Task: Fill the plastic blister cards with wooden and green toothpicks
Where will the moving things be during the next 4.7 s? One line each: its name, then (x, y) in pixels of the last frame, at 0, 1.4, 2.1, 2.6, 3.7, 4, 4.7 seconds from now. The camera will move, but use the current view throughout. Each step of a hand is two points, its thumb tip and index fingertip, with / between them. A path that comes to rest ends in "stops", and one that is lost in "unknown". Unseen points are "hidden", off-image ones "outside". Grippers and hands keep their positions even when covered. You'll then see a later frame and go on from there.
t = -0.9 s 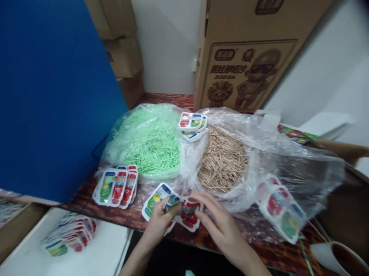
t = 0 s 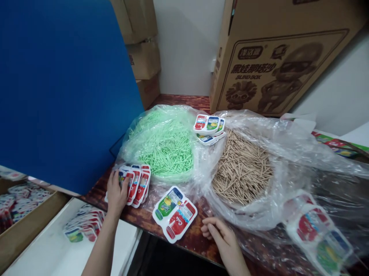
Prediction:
green and red blister card: (174, 214) (172, 223) (170, 211) (171, 212) (173, 214) (171, 213) (168, 211)
bunch of green toothpicks: hidden hidden hidden hidden (194, 135) (206, 170) (210, 220)
left hand: (126, 179)/(120, 170) (168, 208)/(170, 216) (169, 200)/(170, 207) (170, 201)/(169, 209) (170, 203)/(169, 210) (169, 200)/(167, 207) (167, 197)/(164, 199)
right hand: (209, 224)/(203, 225) (185, 184)/(181, 186) (172, 175)/(170, 176) (173, 176)/(171, 175) (189, 132)/(191, 135) (202, 171)/(199, 172) (206, 219)/(202, 220)

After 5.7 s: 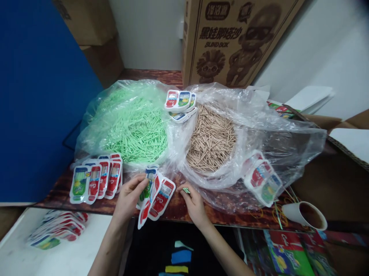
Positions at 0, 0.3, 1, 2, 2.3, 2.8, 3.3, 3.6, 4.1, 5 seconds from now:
green and red blister card: (148, 196) (159, 204) (170, 214) (178, 206) (180, 203) (186, 212) (185, 205) (185, 202) (182, 200) (176, 199)
bunch of green toothpicks: (186, 190) (186, 191) (192, 181) (180, 182) (177, 186) hidden hidden hidden hidden hidden
left hand: (147, 180)/(148, 181) (153, 187)/(156, 188) (166, 195)/(170, 198) (172, 189)/(175, 191) (172, 188)/(174, 187) (184, 216)/(185, 208) (185, 199)/(187, 199) (188, 202)/(185, 202) (186, 202)/(184, 202) (180, 201)/(179, 201)
right hand: (182, 191)/(177, 192) (182, 191)/(177, 193) (187, 181)/(182, 182) (182, 184)/(179, 173) (186, 192)/(182, 183) (188, 197)/(179, 201) (191, 195)/(199, 206) (194, 197)/(194, 201) (189, 191)/(193, 202) (214, 138)/(213, 138)

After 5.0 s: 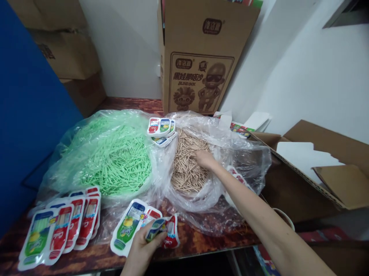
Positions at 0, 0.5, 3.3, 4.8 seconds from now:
green and red blister card: (163, 230) (164, 232) hidden (152, 232)
bunch of wooden toothpicks: hidden hidden (198, 168) (178, 219)

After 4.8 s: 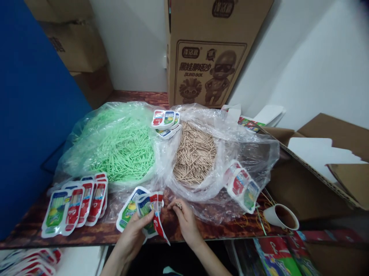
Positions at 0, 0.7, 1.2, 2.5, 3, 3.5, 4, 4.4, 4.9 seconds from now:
green and red blister card: (153, 214) (154, 215) (153, 215) (159, 217) (160, 218) (162, 218) (163, 218) (163, 216) (166, 216)
bunch of wooden toothpicks: (178, 205) (195, 174) (206, 147) (190, 197) (189, 197) (191, 197) (195, 182) stops
left hand: (156, 211)/(158, 205) (157, 212)/(158, 206) (157, 213)/(158, 209) (162, 214)/(161, 208) (163, 215)/(162, 209) (167, 214)/(166, 209) (167, 214)/(166, 212) (169, 214)/(168, 212) (172, 213)/(170, 212)
right hand: (174, 205)/(170, 209) (191, 175)/(188, 173) (202, 147)/(202, 149) (185, 197)/(179, 200) (184, 198)/(178, 201) (186, 197)/(180, 200) (190, 183)/(186, 185) stops

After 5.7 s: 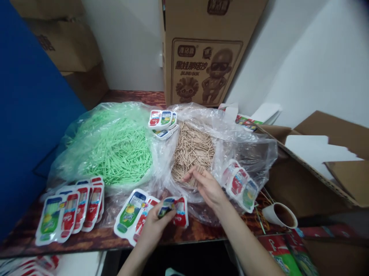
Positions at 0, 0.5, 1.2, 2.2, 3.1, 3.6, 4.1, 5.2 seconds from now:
green and red blister card: (174, 210) (174, 208) (173, 204) (55, 215) (58, 217) stops
bunch of wooden toothpicks: (196, 175) (188, 182) (180, 195) hidden hidden hidden hidden hidden
left hand: (176, 210)/(175, 211) (178, 211)/(177, 206) (175, 207)/(173, 201) (52, 212)/(48, 210) (124, 208)/(123, 205) (123, 203)/(126, 204) (123, 208)/(127, 208) (126, 209)/(131, 209)
right hand: (193, 170)/(192, 172) (188, 171)/(187, 175) (184, 194)/(180, 183) (181, 204)/(179, 204) (173, 210)/(172, 213) (169, 208)/(166, 212) (134, 174)/(133, 175) (125, 179)/(124, 179)

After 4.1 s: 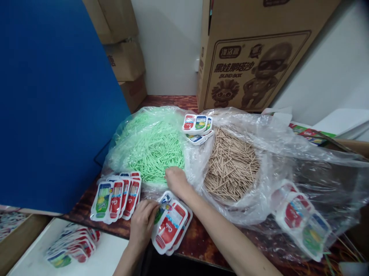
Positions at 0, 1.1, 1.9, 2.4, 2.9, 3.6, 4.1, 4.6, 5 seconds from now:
green and red blister card: (167, 220) (167, 223) (166, 183) (165, 157) (196, 234) (197, 239) (189, 235) (180, 230) (156, 215)
bunch of green toothpicks: hidden hidden (175, 153) (174, 168) (177, 163) (177, 159) (180, 164) (194, 210) (197, 217)
right hand: (167, 176)/(166, 177) (158, 179)/(157, 179) (172, 149)/(171, 153) (166, 170)/(170, 170) (172, 162)/(174, 163) (176, 161)/(175, 163) (175, 168)/(174, 171) (191, 212)/(186, 215) (193, 216)/(187, 218)

